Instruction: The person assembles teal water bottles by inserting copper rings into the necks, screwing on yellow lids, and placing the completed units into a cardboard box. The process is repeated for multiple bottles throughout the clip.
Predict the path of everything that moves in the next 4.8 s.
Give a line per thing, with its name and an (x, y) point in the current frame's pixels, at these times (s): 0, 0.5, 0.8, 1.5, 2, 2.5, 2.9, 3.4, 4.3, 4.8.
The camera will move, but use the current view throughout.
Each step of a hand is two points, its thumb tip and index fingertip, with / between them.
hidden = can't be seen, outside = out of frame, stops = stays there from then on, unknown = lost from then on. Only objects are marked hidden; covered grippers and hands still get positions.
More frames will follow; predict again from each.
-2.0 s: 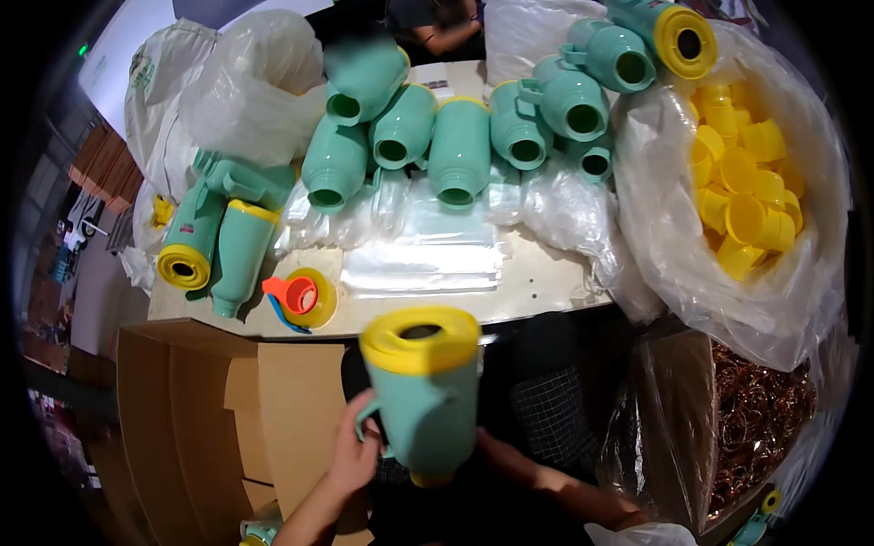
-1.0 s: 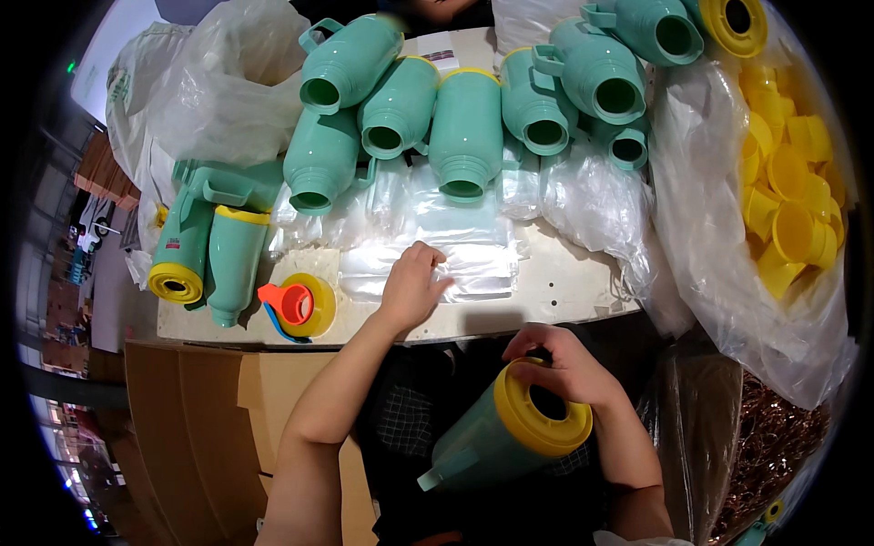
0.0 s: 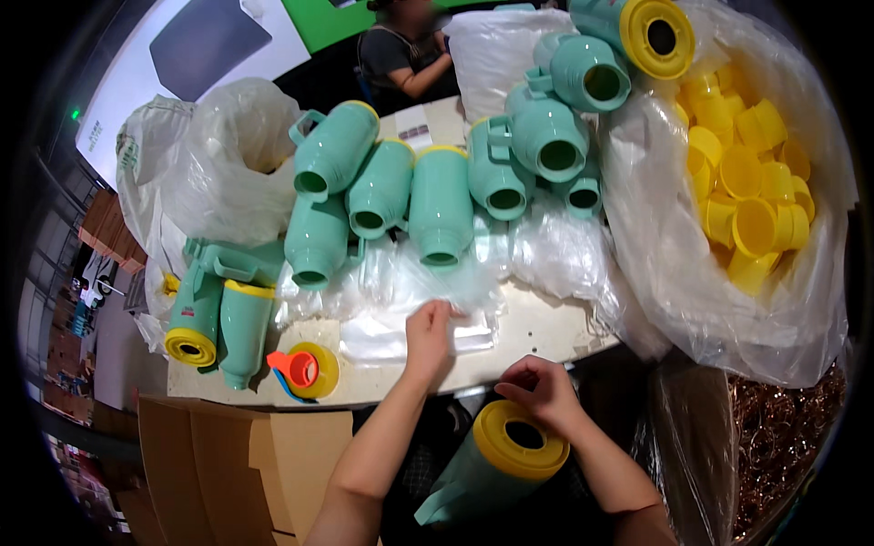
teal bottle with yellow base: (494, 467) (493, 474) (493, 474) (260, 499) outside outside stops
teal bottle with yellow base: (198, 311) (198, 311) (198, 311) (198, 311) (198, 311) (198, 311) (197, 325) (364, 435) (443, 495) (451, 499)
clear plastic bag: (444, 284) (481, 334) (512, 380) (270, 474) outside hidden hidden hidden hidden hidden
left hand: (448, 308)/(459, 321) (473, 381)/(466, 373) (457, 404)/(453, 389) (284, 520)/(248, 504) outside (192, 397)/(162, 379) (186, 312)/(183, 303) (301, 491)/(289, 453) (404, 435)/(408, 401) (428, 461)/(423, 417)
right hand: (497, 388)/(506, 384) (514, 393)/(517, 387) (582, 366)/(588, 370) outside/(352, 541) (426, 513)/(411, 493) (373, 515)/(360, 500) (436, 486)/(426, 473) (405, 471)/(401, 376) (741, 404)/(743, 393) (469, 473)/(467, 467)

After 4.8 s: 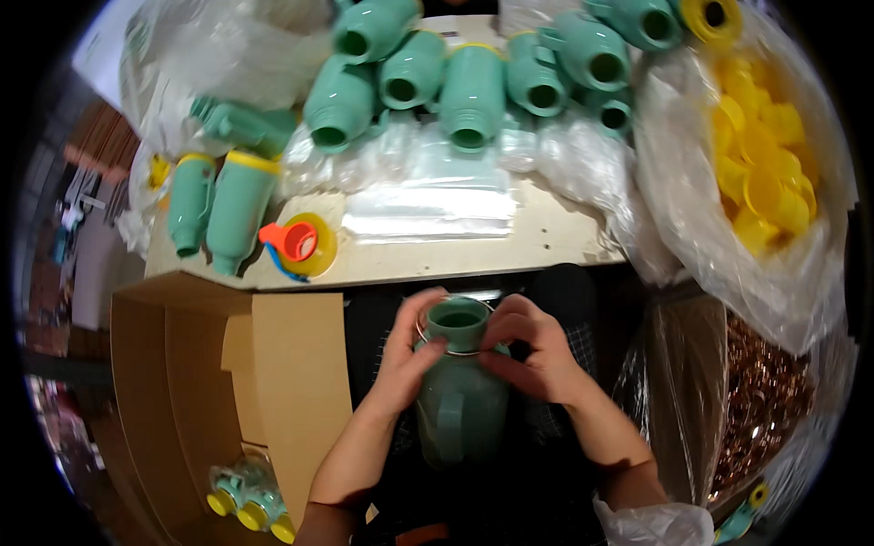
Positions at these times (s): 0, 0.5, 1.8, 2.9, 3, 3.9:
teal bottle with yellow base: (462, 389) (456, 391) (470, 390) (428, 280) (428, 283) (513, 365)
copper ring: (457, 328) (453, 353) (471, 367) (475, 325) (479, 338) hidden
yellow cup lid: hidden hidden hidden (646, 284) (523, 374) hidden
left hand: (443, 338)/(440, 290) (431, 357)/(426, 321) (430, 311)/(435, 302) (408, 344)/(400, 301) (405, 351)/(395, 305) (449, 218)/(446, 217)
right hand: (489, 354)/(491, 344) (478, 346)/(490, 341) (478, 355)/(485, 301) (675, 292)/(662, 248) (548, 382)/(557, 306) (547, 336)/(540, 298)

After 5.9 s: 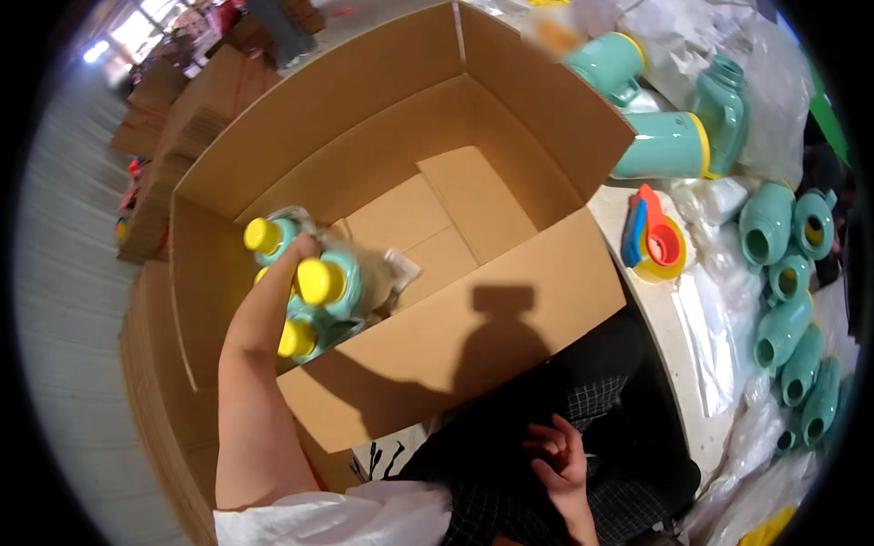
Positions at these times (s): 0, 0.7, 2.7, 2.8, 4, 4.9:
teal bottle with yellow base: (350, 284) hidden (375, 304) stops
teal bottle with yellow base: (813, 222) (818, 213) (630, 483) (630, 483) (626, 490) (620, 442)
copper ring: hidden hidden (658, 440) (659, 441) (632, 490) (560, 485)
yellow cup lid: (320, 281) hidden (363, 311) stops
left hand: (340, 247)/(342, 247) (362, 235)/(354, 206) (673, 439)/(697, 392) (670, 441)/(695, 400) (660, 444)/(663, 445) (614, 425)/(619, 422)
right hand: (531, 465)/(558, 421) (801, 238)/(823, 205) (675, 441)/(671, 433) (677, 441)/(673, 433) (678, 469)/(680, 451) unknown

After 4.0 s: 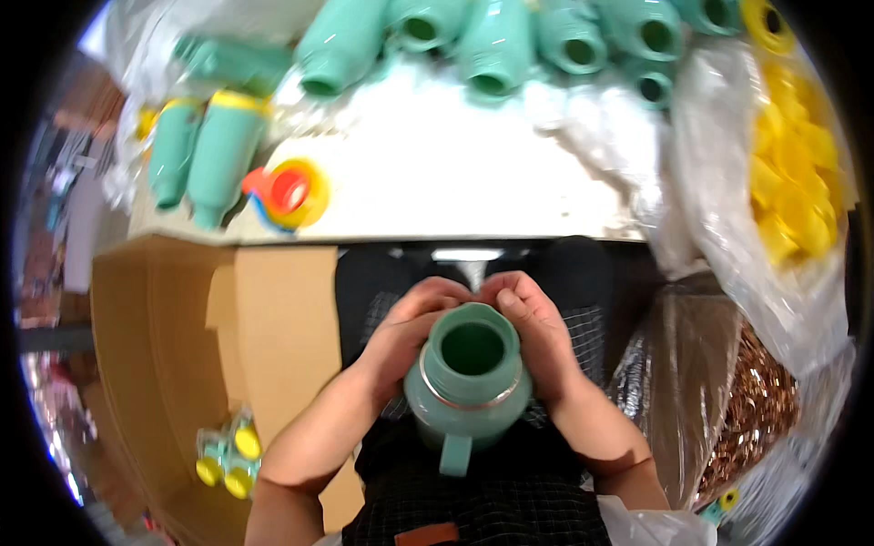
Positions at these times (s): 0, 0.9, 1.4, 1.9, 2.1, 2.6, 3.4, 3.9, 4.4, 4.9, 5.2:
teal bottle with yellow base: (467, 385) (466, 324) (413, 257) (513, 359) (522, 355) (507, 348) (498, 345) (277, 357) (279, 386) (240, 397) (240, 397)
teal bottle with yellow base: (235, 63) (235, 63) (235, 63) (235, 63) (235, 63) (235, 63) (235, 63) (235, 63) (235, 63) (203, 65) (256, 130)
clear plastic bag: hidden hidden hidden hidden (435, 165) (428, 151) (543, 206) (278, 344) (277, 368) hidden hidden
copper ring: (468, 381) (458, 410) (455, 349) hidden hidden hidden hidden hidden hidden hidden hidden
yellow cup lid: hidden (791, 227) (469, 372) hidden hidden hidden (426, 408) (332, 458) (275, 395) (238, 405) (238, 405)
left hand: (449, 316)/(461, 307) (419, 336)/(437, 319) (375, 332)/(367, 277) (464, 208)/(457, 211) (454, 173)/(448, 177) (451, 147)/(449, 158) (509, 254)/(502, 229) (268, 411)/(243, 389) (247, 390)/(246, 393) (222, 400)/(208, 393) (244, 327)/(190, 283)
right hand: (486, 318)/(479, 295) (756, 216)/(782, 207) (508, 394)/(536, 321) (554, 336)/(543, 275) (553, 328)/(543, 279) (530, 262)/(537, 246) (623, 278)/(623, 264) (403, 453)/(375, 419) (384, 319)/(370, 295) (215, 71)/(225, 68) (280, 256)/(287, 242)

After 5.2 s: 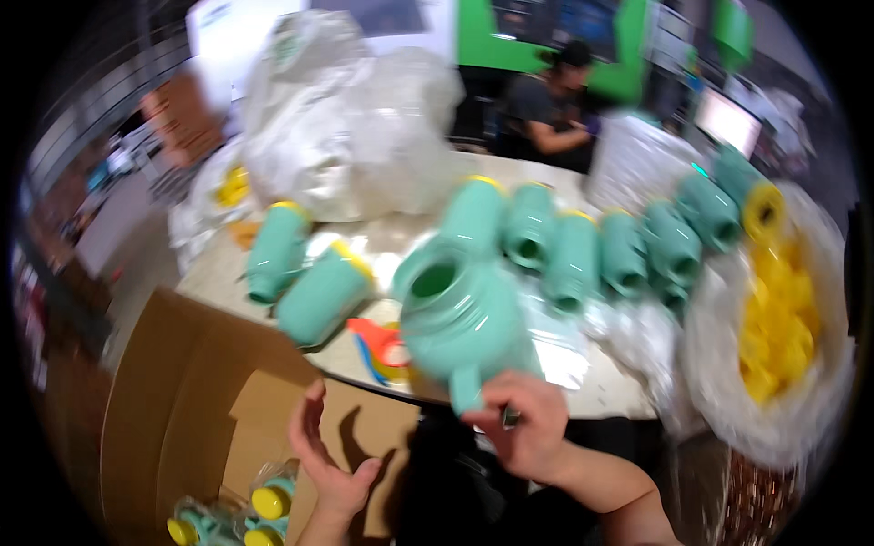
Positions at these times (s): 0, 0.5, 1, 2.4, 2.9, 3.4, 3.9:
teal bottle with yellow base: (462, 321) (518, 512) (518, 512) (527, 510) (534, 525) (538, 512) (483, 469)
copper ring: hidden hidden (720, 478) (523, 491) (532, 530) (521, 507) (475, 507)
left hand: (368, 454)/(308, 399) (501, 457)/(497, 418) (508, 447)/(505, 421) (499, 490)/(503, 458) (526, 485)/(539, 475) (505, 451)/(509, 448) (468, 492)/(477, 484)
right hand: (455, 412)/(466, 404) (718, 482)/(716, 481) (723, 474)/(721, 480) (548, 477)/(547, 463) (540, 483)/(532, 474) (554, 468)/(544, 450) (642, 472)/(662, 436)

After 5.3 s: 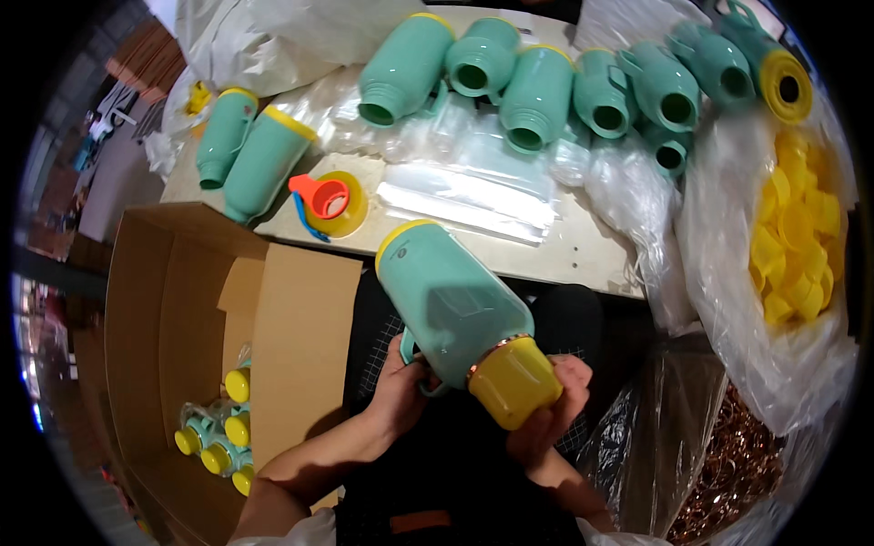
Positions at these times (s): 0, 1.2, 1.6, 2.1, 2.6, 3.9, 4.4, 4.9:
teal bottle with yellow base: (452, 303) (527, 368) (524, 352) (524, 364) (464, 351) (258, 330) stops
clear plastic bag: hidden (482, 198) (515, 177) (561, 279) (476, 331) (257, 313) stops
yellow cup lid: (516, 384) hidden hidden hidden hidden (263, 287) (224, 306) (255, 341)
left hand: (428, 373)/(421, 332) (498, 215)/(497, 212) (497, 191)/(504, 202) (499, 257)/(501, 257) (405, 406)/(396, 370) (252, 293)/(252, 289) (223, 298)/(223, 292) (236, 337)/(224, 325)
right hand: (538, 417)/(559, 371) (572, 361)/(563, 316) (537, 267)/(547, 271) (620, 284)/(624, 287) (464, 425)/(470, 397) (301, 342)/(277, 314) (305, 339)/(282, 319) (407, 137)/(428, 144)

